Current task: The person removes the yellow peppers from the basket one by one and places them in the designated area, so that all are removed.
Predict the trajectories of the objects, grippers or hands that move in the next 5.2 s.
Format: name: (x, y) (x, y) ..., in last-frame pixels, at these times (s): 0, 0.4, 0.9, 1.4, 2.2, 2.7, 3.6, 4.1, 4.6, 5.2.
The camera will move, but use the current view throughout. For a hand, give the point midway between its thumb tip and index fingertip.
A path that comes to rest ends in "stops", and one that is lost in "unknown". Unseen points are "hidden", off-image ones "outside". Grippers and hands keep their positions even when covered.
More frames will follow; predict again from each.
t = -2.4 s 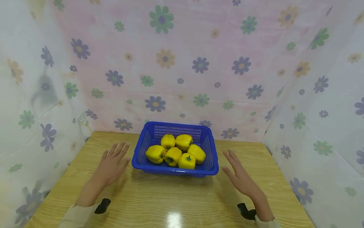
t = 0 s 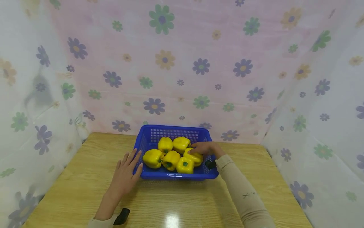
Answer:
yellow bell pepper: (194, 157) (194, 157) (195, 153) (196, 149) (203, 152) (207, 155) (218, 155) (226, 152) (229, 150) (222, 150)
right hand: (193, 151) (193, 151) (194, 148) (196, 145) (205, 146) (209, 149) (224, 150) (232, 148) (235, 147) (228, 146)

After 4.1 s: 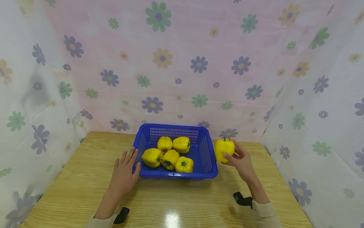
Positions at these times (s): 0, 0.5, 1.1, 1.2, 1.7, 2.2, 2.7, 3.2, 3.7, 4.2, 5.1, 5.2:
yellow bell pepper: (225, 151) (228, 149) (221, 148) (220, 148) stops
right hand: (231, 147) (234, 145) (227, 145) (226, 144) (222, 142) (223, 141) (223, 142) (226, 141) (223, 138) (197, 154) (189, 163) (189, 163)

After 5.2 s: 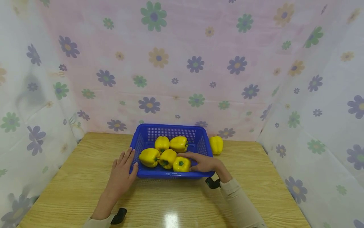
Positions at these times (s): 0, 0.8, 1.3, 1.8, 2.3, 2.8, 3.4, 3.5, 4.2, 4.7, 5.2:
yellow bell pepper: (181, 165) (185, 165) (186, 164) (186, 163) (186, 158) (187, 156) (190, 158) (191, 158) (205, 157) (220, 156) (233, 158)
right hand: (186, 163) (185, 163) (187, 163) (188, 160) (189, 154) (191, 151) (193, 152) (195, 152) (210, 150) (227, 150) (239, 154)

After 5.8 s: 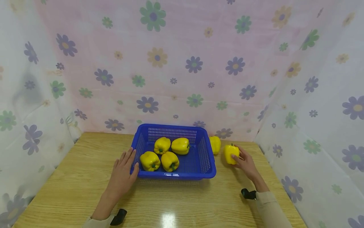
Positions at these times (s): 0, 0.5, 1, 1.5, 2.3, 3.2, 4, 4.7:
yellow bell pepper: (231, 154) (231, 152) (229, 148) (228, 146) stops
right hand: (237, 150) (236, 148) (234, 144) (233, 142) (233, 141) (235, 138) (210, 134) (189, 147)

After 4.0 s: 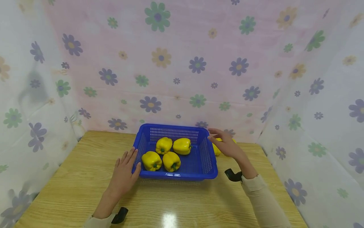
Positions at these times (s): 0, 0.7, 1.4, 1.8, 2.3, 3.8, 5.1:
yellow bell pepper: (182, 146) (182, 146) (178, 146) (178, 145) (178, 147) (179, 148) (196, 145)
right hand: (212, 134) (191, 147) (185, 143) (183, 142) (182, 143) (181, 144) (203, 140)

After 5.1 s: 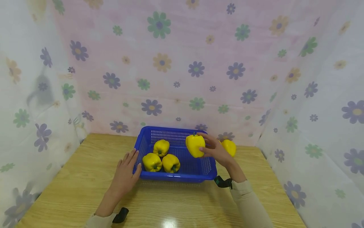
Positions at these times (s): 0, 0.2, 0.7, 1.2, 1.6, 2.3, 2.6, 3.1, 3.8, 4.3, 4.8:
yellow bell pepper: (196, 146) (200, 147) (222, 154) (239, 155) (247, 158) (249, 155) (245, 153) stops
right hand: (202, 141) (208, 143) (231, 150) (247, 155) (255, 158) (255, 152) (251, 149) (250, 147) (248, 146) (249, 146) (251, 145)

